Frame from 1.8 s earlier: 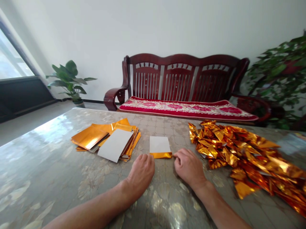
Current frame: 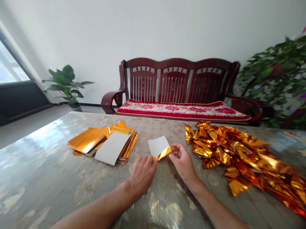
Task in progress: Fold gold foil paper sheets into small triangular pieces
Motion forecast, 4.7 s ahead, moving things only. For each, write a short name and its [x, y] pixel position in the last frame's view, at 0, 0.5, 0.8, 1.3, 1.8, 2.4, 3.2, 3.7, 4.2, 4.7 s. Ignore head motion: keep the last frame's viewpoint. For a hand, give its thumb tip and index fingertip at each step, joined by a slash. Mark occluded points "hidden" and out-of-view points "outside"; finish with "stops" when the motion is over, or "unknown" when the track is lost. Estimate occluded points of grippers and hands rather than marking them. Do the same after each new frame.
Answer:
left hand: [153, 166]/[155, 165] [156, 168]/[159, 166] [160, 166]/[166, 157] [154, 157]/[155, 159] [154, 156]/[153, 159] [153, 153]/[153, 155] [153, 153]/[153, 154] [153, 153]/[153, 151] [157, 157]/[155, 159] [156, 155]/[151, 159]
right hand: [170, 154]/[171, 146] [168, 152]/[170, 144] [171, 154]/[166, 145] [166, 157]/[166, 159] [166, 159]/[165, 160] [169, 155]/[167, 157] [170, 156]/[167, 157] [169, 155]/[168, 157] stops

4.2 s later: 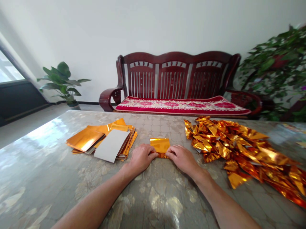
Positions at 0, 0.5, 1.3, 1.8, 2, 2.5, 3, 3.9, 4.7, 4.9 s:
left hand: [157, 153]/[154, 155] [156, 151]/[151, 155] [153, 150]/[149, 155] [152, 149]/[148, 154] [153, 149]/[147, 154] [152, 150]/[147, 154] [153, 151]/[148, 152] [154, 160]/[157, 158] [156, 168]/[155, 156] [153, 166]/[154, 156]
right hand: [167, 152]/[168, 156] [166, 151]/[168, 155] [166, 152]/[172, 156] [168, 153]/[174, 156] [168, 152]/[174, 156] [169, 151]/[173, 156] [169, 151]/[173, 156] [168, 152]/[173, 156] [161, 167]/[158, 152] [163, 166]/[161, 151]

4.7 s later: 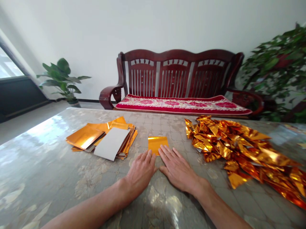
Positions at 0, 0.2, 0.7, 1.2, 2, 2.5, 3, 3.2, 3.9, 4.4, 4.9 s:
left hand: [156, 167]/[156, 155] [153, 165]/[154, 155] [161, 168]/[160, 164] [162, 163]/[167, 157] [154, 152]/[159, 150] [156, 155]/[156, 159] [154, 151]/[155, 153] [154, 150]/[153, 151] [153, 151]/[153, 152] [152, 152]/[154, 151] [154, 163]/[158, 158]
right hand: [161, 166]/[158, 151] [163, 165]/[161, 150] [170, 149]/[171, 145] [171, 147]/[170, 146] [169, 149]/[169, 152] [165, 155]/[165, 157] [168, 151]/[168, 152] [168, 151]/[168, 153] [167, 151]/[168, 152] [167, 151]/[169, 151] [166, 160]/[162, 156]

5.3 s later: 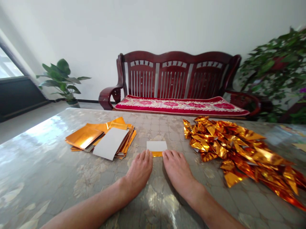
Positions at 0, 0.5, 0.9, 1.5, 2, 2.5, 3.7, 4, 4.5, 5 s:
gold foil sheet with white back: [157, 149] [158, 151] [155, 154] [152, 162] [152, 163] [152, 163] [158, 157] [157, 156] [157, 153] [158, 153]
left hand: [147, 162]/[152, 155] [146, 154]/[149, 152] [150, 150]/[156, 146] [151, 151]/[159, 140] [153, 150]/[158, 139] [150, 155]/[157, 141] [151, 159]/[160, 156] [154, 164]/[156, 153] [149, 156]/[153, 154] [148, 156]/[150, 155]
right hand: [168, 160]/[164, 155] [167, 159]/[165, 163] [153, 172]/[146, 171] [159, 157]/[153, 155] [159, 157]/[154, 156] [159, 158]/[154, 156] [165, 157]/[160, 155] [162, 160]/[160, 155] [161, 161]/[161, 152] [164, 159]/[163, 153]

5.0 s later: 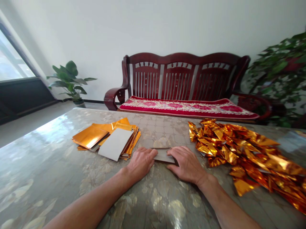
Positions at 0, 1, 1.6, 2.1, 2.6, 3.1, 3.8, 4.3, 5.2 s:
left hand: [152, 159]/[155, 158] [154, 152]/[151, 154] [155, 151]/[151, 153] [154, 150]/[151, 153] [153, 150]/[150, 152] [152, 150]/[150, 149] [158, 159]/[161, 155] [162, 164]/[160, 160] [158, 173]/[161, 156]
right hand: [169, 163]/[168, 156] [171, 151]/[169, 153] [170, 151]/[169, 154] [170, 150]/[170, 153] [170, 150]/[171, 152] [170, 149]/[172, 152] [170, 149]/[172, 152] [166, 162]/[159, 153] [168, 162]/[167, 149]

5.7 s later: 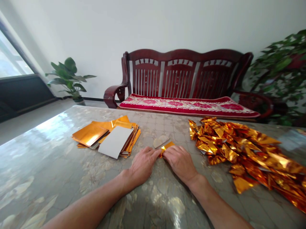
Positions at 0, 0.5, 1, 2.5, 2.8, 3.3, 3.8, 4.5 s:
left hand: [156, 158]/[164, 153] [153, 151]/[161, 146] [153, 151]/[161, 146] [152, 151]/[161, 147] [156, 152]/[161, 150] [156, 150]/[158, 152] stops
right hand: [165, 156]/[164, 158] [166, 155]/[165, 158] [165, 155]/[164, 156] [164, 150]/[163, 151] stops

